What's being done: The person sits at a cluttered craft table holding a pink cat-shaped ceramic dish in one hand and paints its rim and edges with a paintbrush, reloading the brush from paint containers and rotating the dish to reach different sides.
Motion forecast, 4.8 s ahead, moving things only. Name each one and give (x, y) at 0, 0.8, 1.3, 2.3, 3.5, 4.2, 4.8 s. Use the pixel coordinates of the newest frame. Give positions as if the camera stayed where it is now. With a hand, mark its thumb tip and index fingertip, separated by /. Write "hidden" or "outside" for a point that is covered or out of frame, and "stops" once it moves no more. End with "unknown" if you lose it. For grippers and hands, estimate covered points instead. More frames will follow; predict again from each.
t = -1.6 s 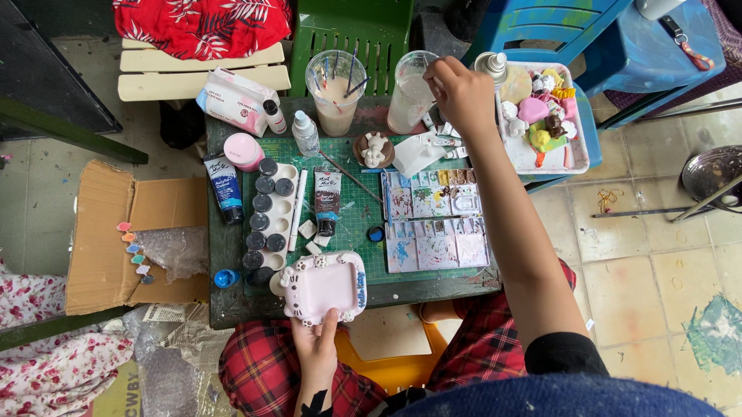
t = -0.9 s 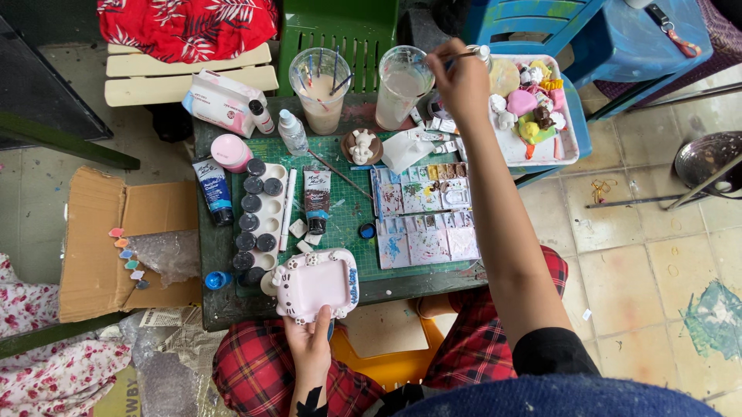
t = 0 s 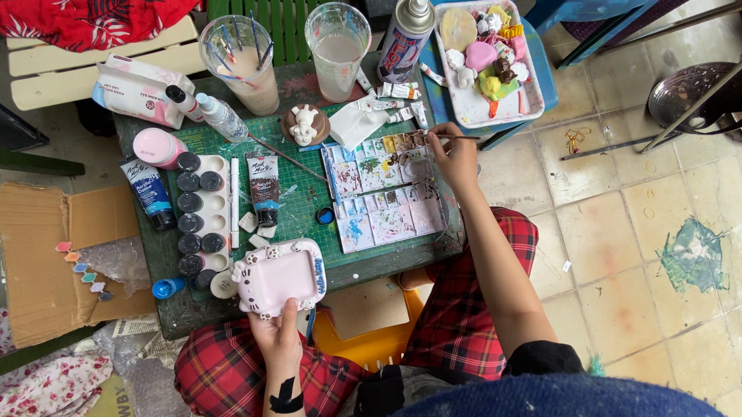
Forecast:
pink cat-shaped ceramic dish: (279, 278) (295, 271) (362, 282) (363, 284) (364, 285) (358, 279) (363, 284)
long brown-handled paintbrush: (452, 137) (476, 146) (494, 282) (498, 270) (497, 270) (508, 266) (508, 294)
left hand: (291, 297)/(264, 278) (303, 296)/(279, 278) (356, 315)/(331, 275) (363, 315)/(334, 278) (367, 318)/(337, 280) (363, 319)/(330, 277) (366, 322)/(330, 278)
right hand: (425, 128)/(429, 127) (445, 132)/(450, 133) (453, 304)/(446, 293) (437, 303)/(436, 298) (440, 301)/(439, 298) (485, 280)/(470, 280) (452, 317)/(447, 309)

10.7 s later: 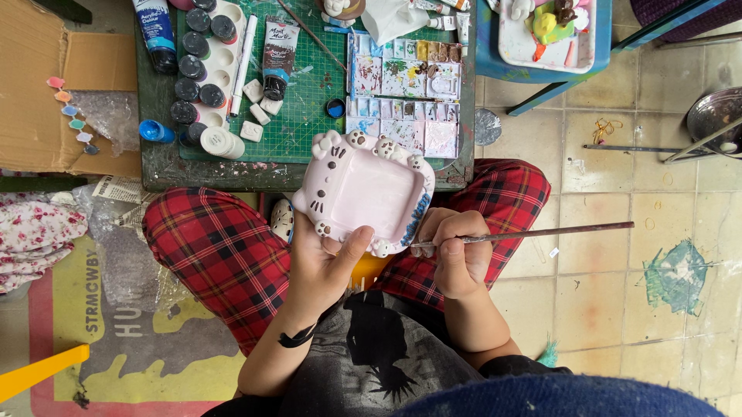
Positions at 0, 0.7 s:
pink cat-shaped ceramic dish: (365, 193) (335, 158)
long brown-handled paintbrush: (522, 234) (544, 194)
left hand: (366, 233)/(334, 183) (323, 188)/(310, 147)
right hand: (449, 242)/(442, 240) (523, 188)/(506, 190)

